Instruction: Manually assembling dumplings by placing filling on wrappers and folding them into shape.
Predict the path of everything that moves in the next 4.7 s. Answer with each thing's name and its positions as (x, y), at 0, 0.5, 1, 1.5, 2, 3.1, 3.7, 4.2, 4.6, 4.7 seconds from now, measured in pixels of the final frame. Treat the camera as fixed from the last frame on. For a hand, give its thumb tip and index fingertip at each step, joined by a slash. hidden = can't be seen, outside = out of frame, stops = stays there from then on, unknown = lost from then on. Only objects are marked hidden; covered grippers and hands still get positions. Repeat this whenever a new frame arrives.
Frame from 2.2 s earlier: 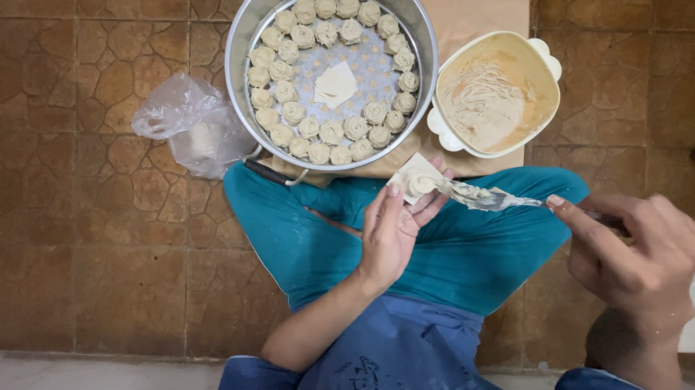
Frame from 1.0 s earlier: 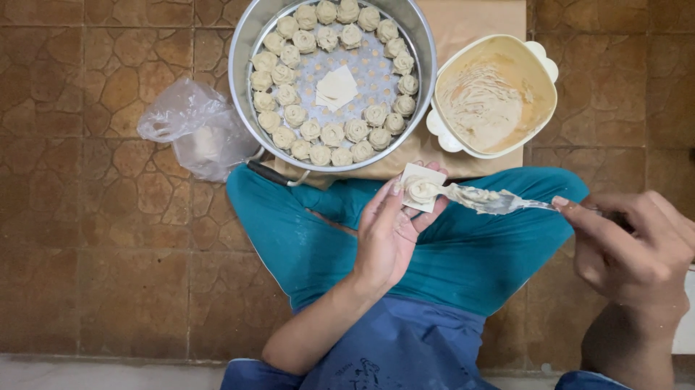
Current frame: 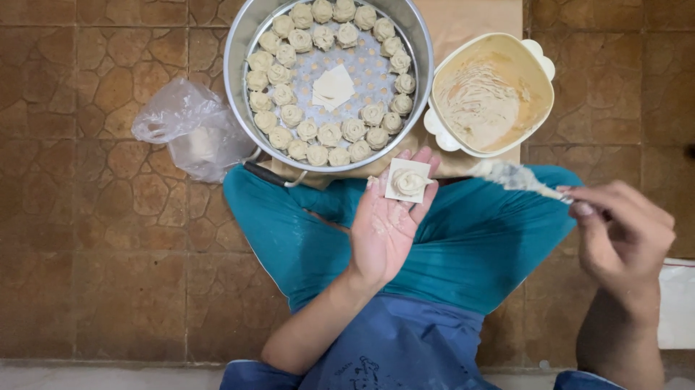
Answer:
metal fork: (546, 191) (534, 128) (517, 131) (511, 127) (518, 123) (500, 182) (489, 189) (497, 182) (508, 183) (504, 182)
dumpling (square wrapper with filling): (408, 181) (402, 176) (406, 176) (411, 179) (411, 179) (418, 190) stops
left hand: (373, 179)/(409, 150) (378, 174)/(403, 150) (381, 173)/(406, 153) (387, 173)/(412, 155) (388, 175)/(413, 157) (403, 195)/(420, 164) (403, 195)/(434, 172) (396, 191)/(419, 166) stops
right hand: (578, 197)/(566, 196) (558, 136)/(561, 143) (542, 125)/(547, 145) (527, 127)/(526, 125) (540, 122)/(535, 121) (516, 176)/(521, 180) (529, 181)/(499, 183) (549, 177)/(502, 175) (554, 185)/(522, 178) (551, 180)/(513, 177)

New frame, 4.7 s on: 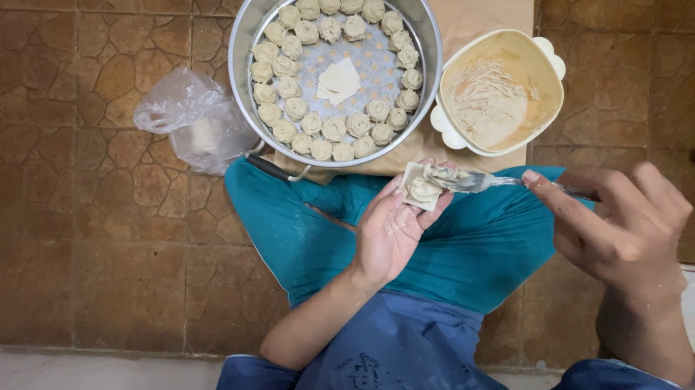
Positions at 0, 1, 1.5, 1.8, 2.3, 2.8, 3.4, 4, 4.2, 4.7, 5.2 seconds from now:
metal fork: (514, 181) (518, 178) (527, 177) (527, 178) (524, 180) (519, 183) (517, 193) (503, 188) (513, 189) (520, 196) (517, 195)
left hand: (401, 190)/(428, 162) (405, 184)/(405, 214) (404, 183)/(437, 164) (403, 198)/(435, 168) (391, 176)/(424, 148) (398, 181)/(430, 153) (398, 183)/(427, 160) (398, 182)/(431, 164) (396, 182)/(424, 167) (395, 189)/(432, 161) (392, 191)/(429, 158)
right hand: (562, 180)/(523, 177) (559, 178)/(532, 174) (596, 183)/(545, 172) (568, 179)/(542, 171) (587, 186)/(540, 174) (559, 199)/(539, 175) (548, 203)/(535, 184) (548, 192)/(531, 193) (553, 187)/(545, 196) (588, 214)/(548, 198) (557, 196)/(546, 196)

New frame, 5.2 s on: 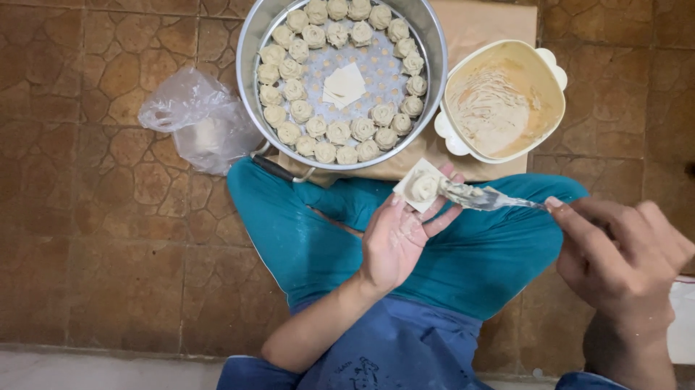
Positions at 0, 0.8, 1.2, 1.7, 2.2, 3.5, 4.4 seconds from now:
metal fork: (522, 203) (521, 204) (520, 209) (524, 205) (529, 205) (532, 207) (523, 133)
left hand: (398, 195)/(435, 164) (402, 193)/(434, 179) (405, 194)/(438, 169) (410, 200)/(434, 170) (402, 189)/(432, 172) (408, 188)/(433, 169) (381, 180)/(422, 160)
right hand: (562, 205)/(551, 205) (566, 206)/(545, 209) (556, 209)/(546, 214) (571, 214)/(550, 211) (588, 213)/(559, 211) (591, 224)/(559, 209) (558, 145)/(546, 136)

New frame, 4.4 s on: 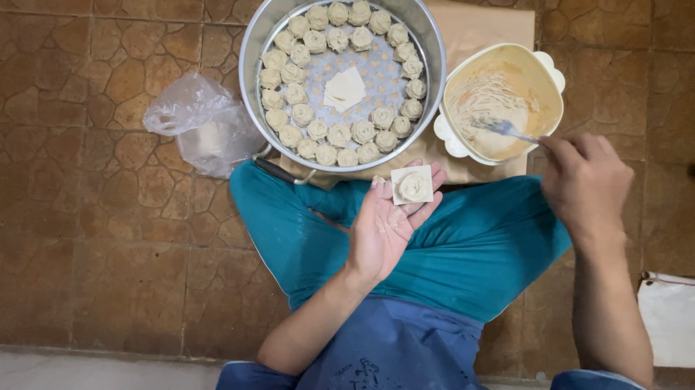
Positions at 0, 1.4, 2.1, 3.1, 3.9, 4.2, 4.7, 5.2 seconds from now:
dumpling (square wrapper with filling): (413, 185) (433, 220) (439, 220) stops
left hand: (380, 182)/(420, 162) (413, 191)/(458, 207) (411, 199)/(452, 195) (413, 237)/(430, 181) (421, 231)/(431, 191) (421, 226)/(426, 195) (427, 224)/(429, 186) (434, 229)/(435, 198)
right hand: (556, 147)/(544, 139) (431, 243)/(419, 193) (433, 238)/(432, 204) (446, 239)/(443, 204) (439, 240)/(450, 189) (448, 226)/(466, 198) (452, 222)/(457, 202) (455, 222)/(454, 209)

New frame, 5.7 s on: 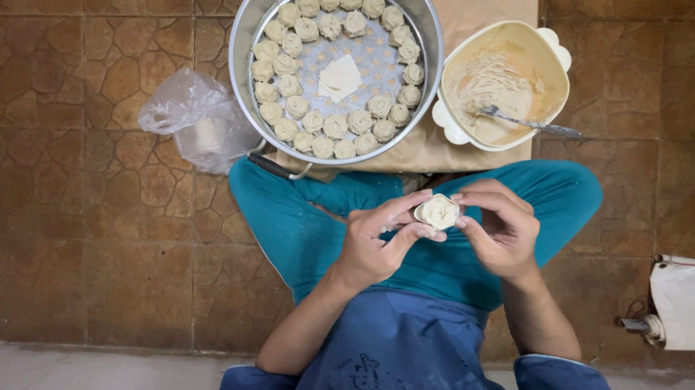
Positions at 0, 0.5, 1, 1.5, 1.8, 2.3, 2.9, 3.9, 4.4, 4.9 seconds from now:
dumpling (square wrapper with filling): (438, 211) (436, 213) (438, 215) (434, 205) (432, 195) (434, 193) (434, 188) (400, 191) (404, 181) (427, 171)
left hand: (431, 224)/(430, 191) (414, 220)/(428, 189) (419, 223)/(424, 197) (393, 211)/(421, 175) (394, 209)/(419, 174) (384, 203)/(412, 172) (394, 202)/(417, 168) (383, 152)/(422, 138) (389, 145)/(424, 132) (416, 136)/(451, 130)
right hand: (455, 213)/(455, 200) (452, 212)/(454, 204) (433, 232)/(446, 196) (431, 220)/(441, 186) (428, 210)/(442, 174) (429, 204)/(441, 173) (428, 197)/(437, 168) (542, 129)/(567, 100) (541, 124)/(534, 119) (556, 126)/(560, 127)

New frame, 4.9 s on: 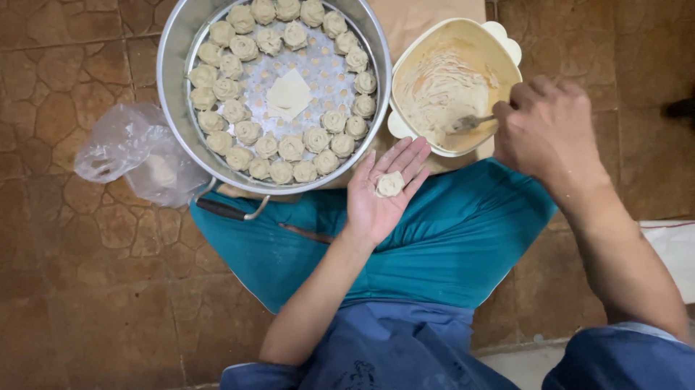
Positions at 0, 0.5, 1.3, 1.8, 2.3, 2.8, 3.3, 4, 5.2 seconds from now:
metal fork: (485, 118) (480, 120) (497, 110) (552, 128) (471, 246) (466, 271) (453, 291) (451, 273) (457, 258)
dumpling (square wrapper with filling): (390, 184) (396, 172) (393, 175) (396, 183) (396, 229) (396, 236) (391, 233) (386, 231) (379, 233)
left hand: (372, 150)/(409, 138) (381, 138)/(419, 130) (374, 142)/(409, 129) (376, 148)/(415, 132) (367, 182)/(430, 173) (370, 187)/(437, 186) (379, 194)/(409, 172) (378, 203)/(400, 168) (369, 204)/(386, 166)
right hand: (512, 123)/(517, 123) (494, 114)/(496, 118) (523, 108)/(521, 107) (578, 113)/(580, 123) (506, 203)/(510, 206) (523, 230)/(502, 223) (502, 250)/(493, 238) (500, 225)/(499, 242) (503, 212)/(505, 230)

